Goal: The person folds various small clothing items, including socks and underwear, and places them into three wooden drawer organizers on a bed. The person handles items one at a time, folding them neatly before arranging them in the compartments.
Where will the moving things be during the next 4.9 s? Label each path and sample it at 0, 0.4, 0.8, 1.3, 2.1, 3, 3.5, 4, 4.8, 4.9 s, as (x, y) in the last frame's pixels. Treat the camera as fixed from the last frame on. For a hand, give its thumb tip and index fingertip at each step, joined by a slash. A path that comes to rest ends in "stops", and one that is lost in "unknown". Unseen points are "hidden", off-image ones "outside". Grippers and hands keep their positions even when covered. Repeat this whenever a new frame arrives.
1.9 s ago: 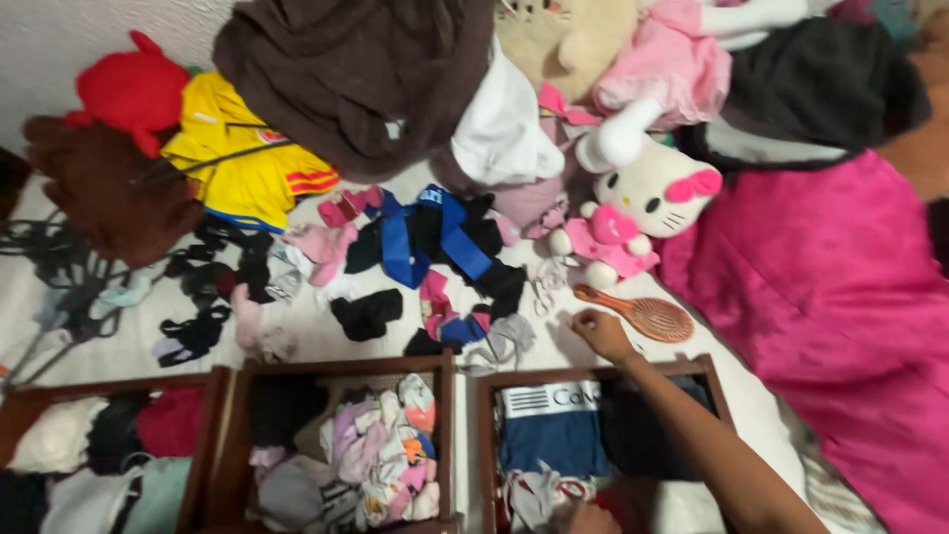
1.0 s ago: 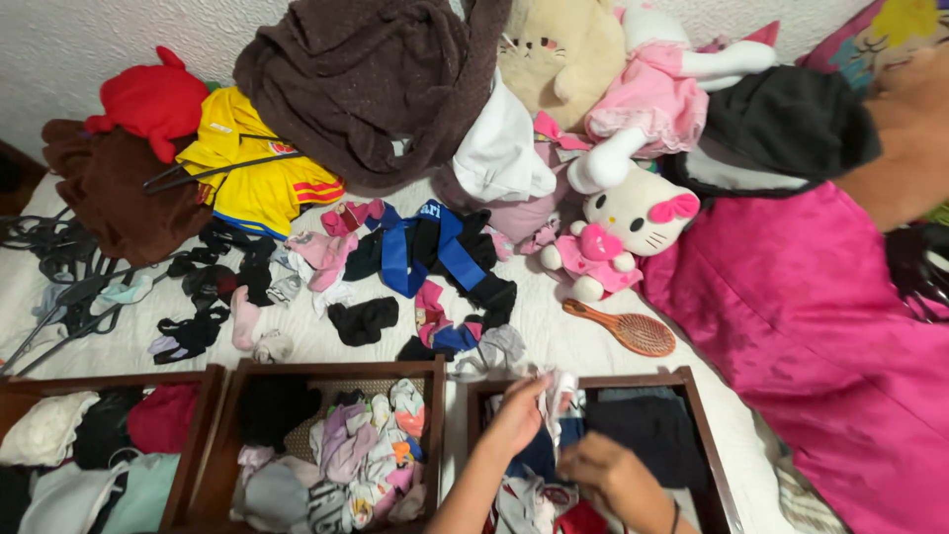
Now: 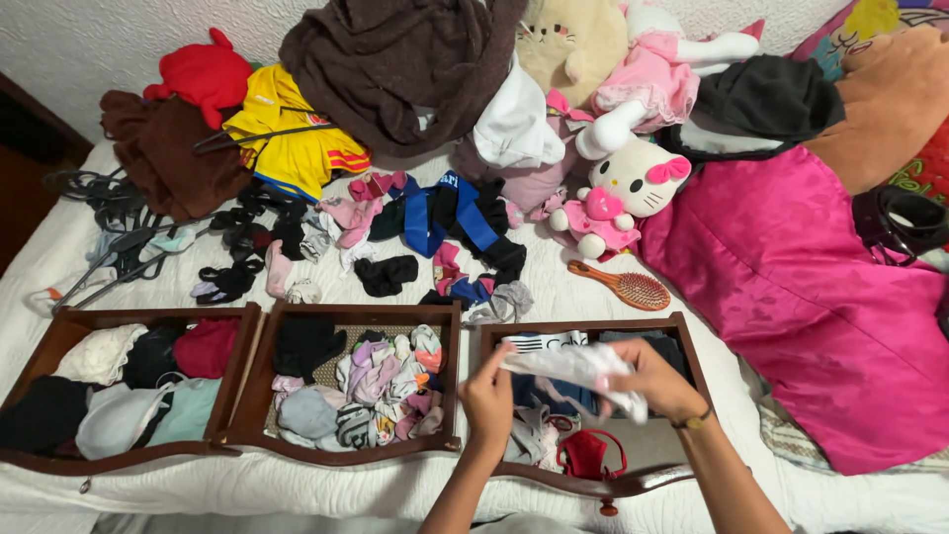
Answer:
white lace thong: (578, 368) (544, 358) (577, 373) (556, 355) (531, 339) (535, 397) (539, 397) (545, 354) (553, 392) (556, 389)
left hand: (501, 367)/(512, 347) (550, 335)/(565, 333) (516, 312)/(531, 301) (493, 325)/(497, 301) (436, 344)/(417, 358) (491, 438)/(477, 461) (505, 405)/(509, 404) (510, 360)/(514, 352) (557, 378)/(564, 377) (561, 375)/(568, 375)
right hand: (589, 388)/(588, 379) (569, 398)/(564, 359) (555, 378)/(531, 350) (566, 348)/(565, 371) (638, 317)/(639, 314) (584, 384)/(585, 373) (544, 374)/(547, 361) (561, 346)/(561, 345) (564, 405)/(564, 340) (566, 402)/(553, 365)

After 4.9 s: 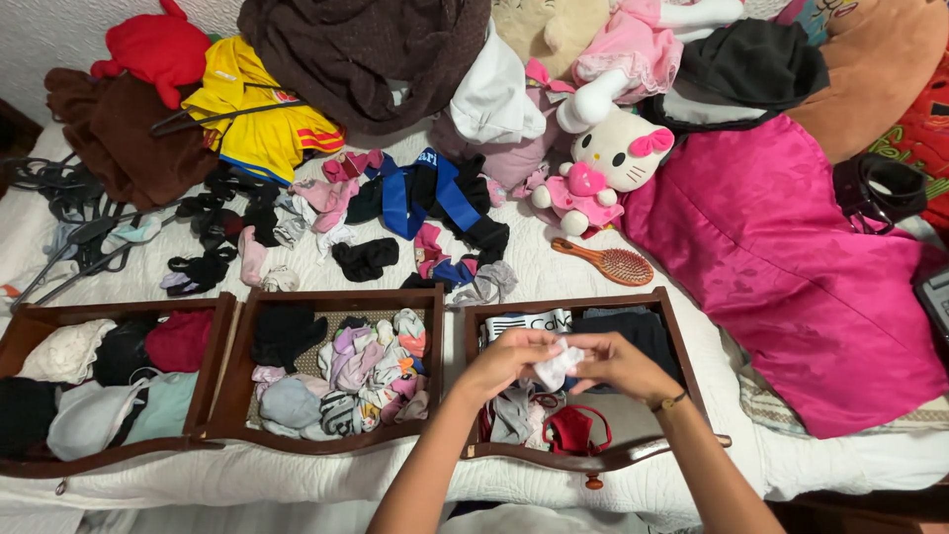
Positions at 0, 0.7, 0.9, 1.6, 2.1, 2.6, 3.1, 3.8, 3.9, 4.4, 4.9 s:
white lace thong: (556, 363) (592, 353) (601, 351) (603, 376) (587, 399) (586, 403) (588, 400) (571, 400) stops
light gray thong: (488, 282) (488, 282) (488, 282) (488, 282) (488, 282) (488, 282) (488, 282) (498, 299) (504, 320) (551, 362) (584, 401)
left hand: (560, 349)/(567, 348) (582, 408)/(578, 369) (599, 397)/(604, 408) (591, 401)/(597, 418) (594, 401)/(588, 401) (566, 399)/(567, 392) (578, 423)/(585, 398) (475, 331)/(496, 336) (486, 315)/(508, 315) (503, 331)/(499, 360) (564, 408)/(573, 396)
right hand: (565, 375)/(551, 339) (597, 364)/(592, 350) (616, 357)/(610, 343) (612, 388)/(614, 371) (587, 413)/(581, 412) (592, 416)/(590, 414) (579, 345)/(581, 348) (511, 325)/(524, 326) (510, 346)/(527, 345) (576, 360)/(576, 371) (594, 392)/(594, 394)

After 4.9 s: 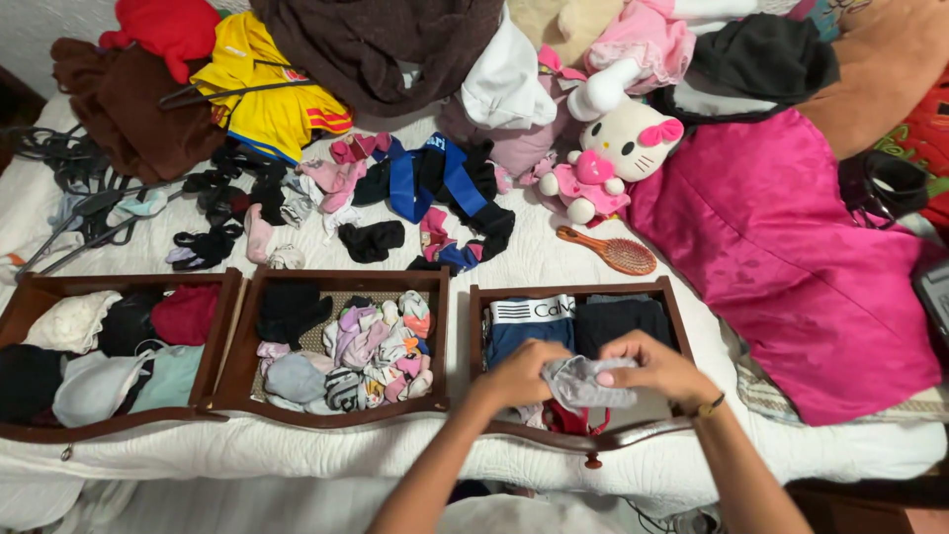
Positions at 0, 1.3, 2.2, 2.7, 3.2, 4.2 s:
light gray thong: (587, 383) (574, 390) (567, 365) (539, 337) (552, 349) (588, 370)
left hand: (567, 391)/(575, 379) (566, 399)/(539, 389) (550, 327)/(561, 317) (504, 300)/(550, 325) (557, 356)/(564, 335) (583, 382)/(594, 375)
right hand: (597, 375)/(596, 378) (580, 380)/(597, 397) (554, 339)/(554, 318) (550, 338)/(548, 338) (559, 343)/(562, 315) (583, 359)/(579, 355)

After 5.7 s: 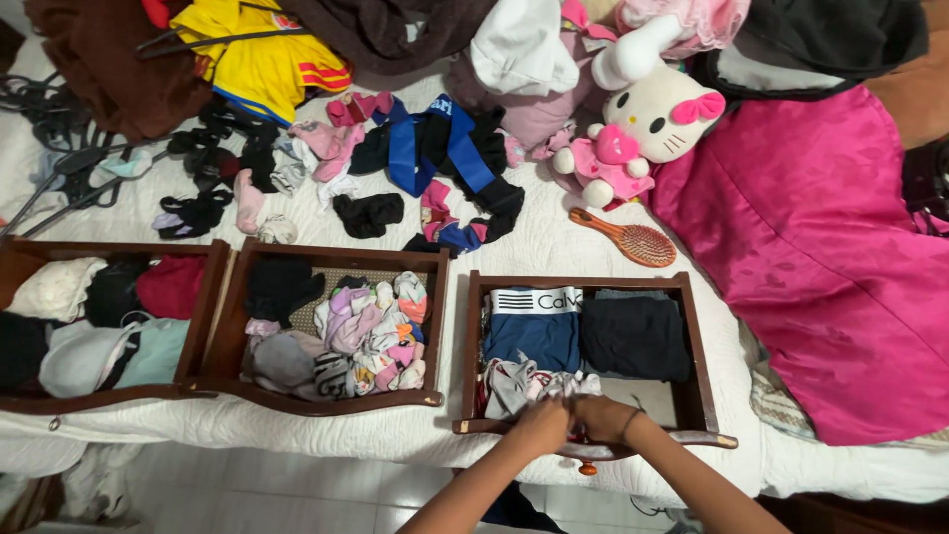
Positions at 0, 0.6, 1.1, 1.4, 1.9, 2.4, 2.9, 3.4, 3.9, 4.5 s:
light gray thong: (571, 392) (562, 397) hidden hidden hidden hidden (541, 389) stops
white panties: (335, 190) (335, 190) (335, 190) (335, 190) (322, 161) (322, 209) (411, 243) (447, 263) (500, 251) (478, 281)
left hand: (563, 422)/(562, 420) (575, 443)/(560, 435) (321, 355)/(329, 346) (304, 338)/(314, 330) (290, 308)/(297, 299) (324, 236)/(334, 211) (338, 226)/(352, 237) (330, 232)/(343, 234) (388, 293)/(410, 288) (400, 310)/(360, 256)
right hand: (584, 431)/(575, 434) (574, 427)/(574, 426) (469, 312)/(460, 322) (333, 220)/(338, 198) (341, 152)/(345, 165) (319, 151)/(319, 149) (475, 253)/(471, 225) (570, 257)/(569, 260) (602, 224)/(587, 197) (572, 291)/(578, 272)

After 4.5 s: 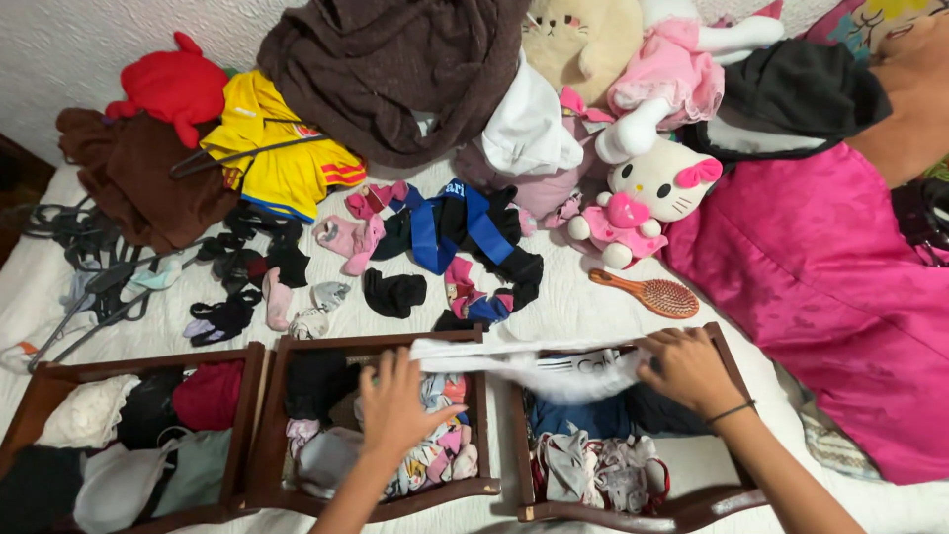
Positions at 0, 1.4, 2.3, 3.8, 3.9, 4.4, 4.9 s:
white panties: (541, 366) (527, 402) (523, 356) (511, 386) (509, 379) (512, 391) (518, 412)
left hand: (468, 408)/(417, 354) (424, 443)/(426, 390) (395, 395)/(408, 347) (506, 392)/(509, 367) (509, 382)/(507, 382) (495, 375)/(514, 361) (484, 399)/(506, 389)
right hand: (638, 367)/(638, 345) (647, 451)/(624, 416) (625, 364)/(631, 346) (513, 374)/(506, 372) (515, 356)/(513, 352) (594, 399)/(556, 365) (542, 366)/(520, 361)

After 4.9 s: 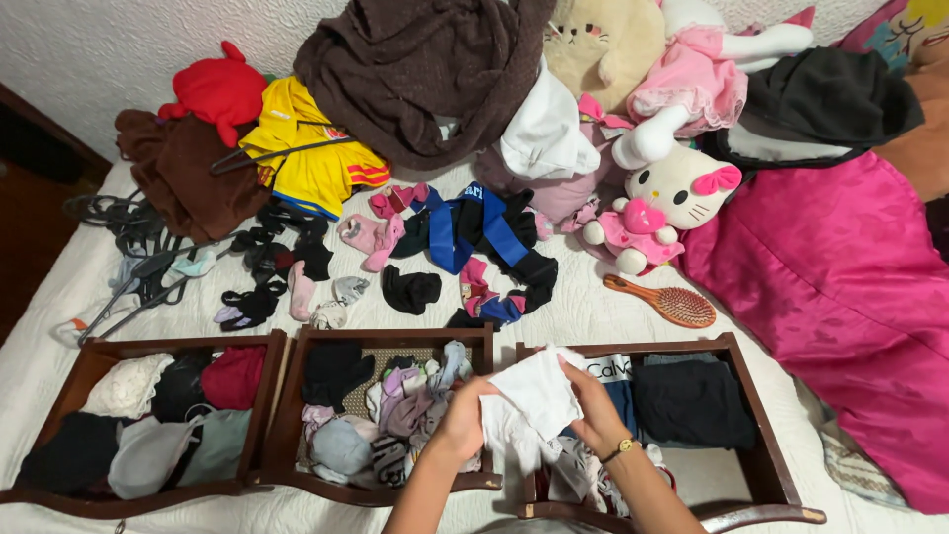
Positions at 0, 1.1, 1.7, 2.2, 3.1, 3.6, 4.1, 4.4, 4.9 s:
white panties: (529, 403) (550, 402) (567, 433) (668, 443) (708, 490) hidden hidden hidden (655, 447)
black panties: (535, 273) (535, 273) (535, 273) (535, 273) (535, 273) (535, 273) (519, 272) (514, 209) (570, 304)
left hand: (496, 387)/(518, 380) (550, 411)/(545, 383) (533, 395)/(567, 395) (664, 453)/(651, 433) (494, 489)/(505, 484) (417, 442)/(427, 442) (438, 390)/(442, 391) (458, 336)/(460, 337) (550, 303)/(542, 283)
right hand: (555, 359)/(533, 354) (571, 405)/(562, 405) (614, 436)/(579, 445) (681, 443)/(675, 427) (695, 495)/(708, 468) (539, 314)/(541, 309) (511, 257)/(528, 267) (555, 205)/(549, 191) (583, 301)/(592, 284)

